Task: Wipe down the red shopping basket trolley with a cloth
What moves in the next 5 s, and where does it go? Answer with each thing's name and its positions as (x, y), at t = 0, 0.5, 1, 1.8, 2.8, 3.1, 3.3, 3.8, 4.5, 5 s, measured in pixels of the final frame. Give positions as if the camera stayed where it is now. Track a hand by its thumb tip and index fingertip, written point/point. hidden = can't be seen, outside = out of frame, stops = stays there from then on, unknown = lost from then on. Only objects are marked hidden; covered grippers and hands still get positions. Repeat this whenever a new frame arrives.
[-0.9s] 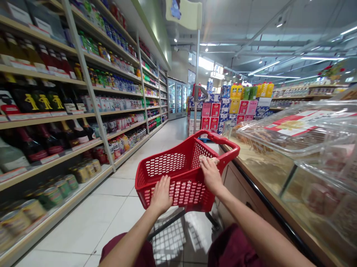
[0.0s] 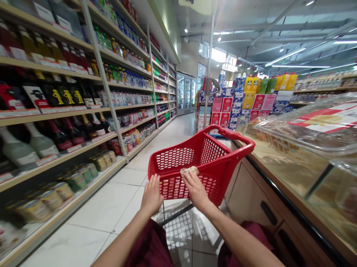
small whitish cloth: (189, 171) (165, 195) (180, 175) (205, 165) (235, 150) (247, 138) (244, 142) (229, 151) (228, 150) (213, 158)
left hand: (158, 195)/(159, 177) (141, 205)/(145, 184) (163, 191)/(167, 173) (179, 188)/(182, 172) (181, 188)/(186, 172) (180, 190)/(186, 172) (179, 190)/(185, 173) (179, 192)/(184, 174) (181, 193)/(185, 174) (181, 194)/(186, 174)
right hand: (192, 187)/(184, 179) (160, 203)/(154, 196) (183, 193)/(175, 184) (206, 182)/(200, 173) (236, 168)/(227, 159) (249, 155)/(241, 146) (242, 153)/(234, 147) (230, 160)/(222, 155) (222, 162)/(214, 156) (211, 167)/(203, 162)

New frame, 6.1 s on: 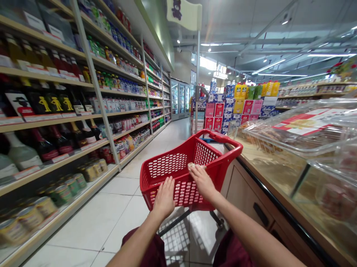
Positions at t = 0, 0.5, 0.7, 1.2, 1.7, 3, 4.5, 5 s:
red shopping basket trolley: (188, 173) (189, 173) (188, 173) (190, 170) (187, 171) (198, 171) (194, 170) (193, 166)
small whitish cloth: (196, 167) (198, 165) (193, 169) (197, 167) (181, 174) (218, 185) (202, 200) (213, 187)
left hand: (171, 200)/(174, 180) (165, 201)/(167, 180) (164, 202)/(167, 181) (163, 203)/(164, 183) (162, 203)/(161, 184) (179, 205)/(183, 185) (189, 203)/(192, 187) (195, 204)/(197, 186)
right hand: (198, 176)/(189, 170) (198, 175)/(190, 168) (195, 178)/(187, 171) (199, 175)/(190, 168) (181, 183)/(172, 176) (213, 196)/(205, 186) (203, 208)/(195, 201) (215, 205)/(206, 194)

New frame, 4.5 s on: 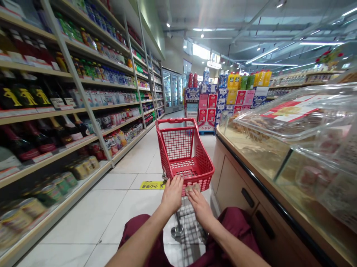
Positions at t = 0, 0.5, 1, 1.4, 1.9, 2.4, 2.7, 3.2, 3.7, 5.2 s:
red shopping basket trolley: (184, 160) (183, 157) (182, 158) (180, 159) (179, 158) (179, 159) (177, 159) (178, 159) (177, 159) (171, 161)
small whitish cloth: (192, 188) (203, 176) (204, 179) (205, 184) (190, 172) (194, 169) (185, 174) (187, 171) (183, 181) (179, 182)
left hand: (179, 192)/(182, 177) (185, 192)/(188, 175) (176, 194)/(181, 177) (175, 197)/(180, 177) (175, 197)/(181, 177) (171, 199)/(179, 179) (171, 199)/(178, 180) (169, 199)/(176, 180) (180, 190)/(179, 173) (173, 188)/(179, 180)
right hand: (194, 196)/(185, 190) (205, 191)/(197, 183) (208, 191)/(199, 184) (211, 191)/(201, 182) (192, 180)/(186, 173) (197, 176)/(190, 170) (188, 180)/(182, 174) (191, 179)/(184, 172) (186, 172)/(186, 162) (186, 183)/(187, 170)

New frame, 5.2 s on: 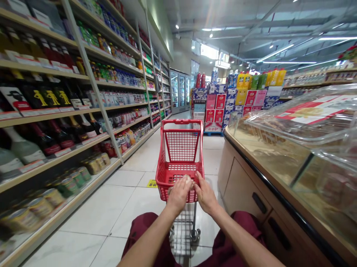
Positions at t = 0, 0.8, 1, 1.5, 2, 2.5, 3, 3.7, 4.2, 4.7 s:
small whitish cloth: (189, 183) (196, 179) (189, 178) (179, 177) (182, 179) (177, 178) (171, 178) (193, 179) (187, 179) (175, 181)
left hand: (182, 189)/(188, 181) (193, 189)/(198, 180) (185, 188)/(191, 179) (176, 188)/(183, 177) (181, 187)/(186, 178) (180, 188)/(183, 178) (174, 186)/(177, 177) (190, 188)/(196, 179) (182, 189)/(189, 179) (171, 175)/(178, 168)
right hand: (196, 184)/(196, 172) (204, 189)/(202, 172) (209, 190)/(205, 172) (204, 190)/(197, 179) (205, 191)/(198, 178) (206, 193)/(199, 178) (205, 192)/(199, 177) (206, 191)/(200, 177) stops

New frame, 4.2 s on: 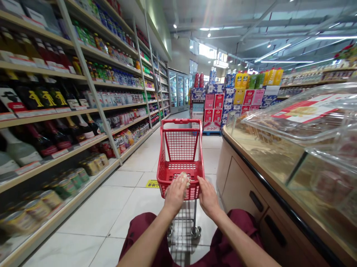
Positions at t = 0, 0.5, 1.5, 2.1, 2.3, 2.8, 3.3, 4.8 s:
small whitish cloth: (184, 179) (172, 181) (191, 185) (177, 184) (173, 184) (185, 182) (185, 182) (206, 174)
left hand: (180, 189)/(186, 179) (169, 175)/(175, 168) (184, 187)/(191, 179) (172, 187)/(178, 178) (168, 186)/(173, 177) (181, 187)/(187, 179) (183, 188)/(187, 177) (174, 195)/(176, 178)
right hand: (204, 192)/(197, 177) (205, 190)/(199, 176) (203, 193)/(196, 178) (205, 192)/(199, 176) (203, 193)/(197, 177) (202, 192)/(198, 177) (196, 189)/(195, 177) (207, 175)/(202, 170)

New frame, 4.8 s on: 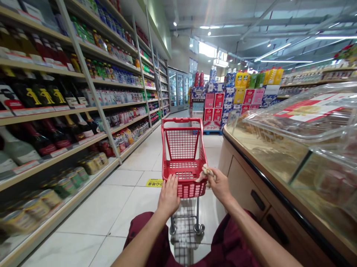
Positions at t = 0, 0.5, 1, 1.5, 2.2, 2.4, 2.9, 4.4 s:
small whitish cloth: (207, 174) (200, 174) (204, 173) (204, 174) (190, 178) (202, 176) (194, 179) (210, 175)
right hand: (208, 174)/(204, 169) (201, 178)/(196, 171) (203, 177)/(199, 170) (203, 178)/(199, 171) (193, 183)/(189, 175) (203, 182)/(199, 172) (199, 184)/(193, 175) (215, 179)/(209, 171)

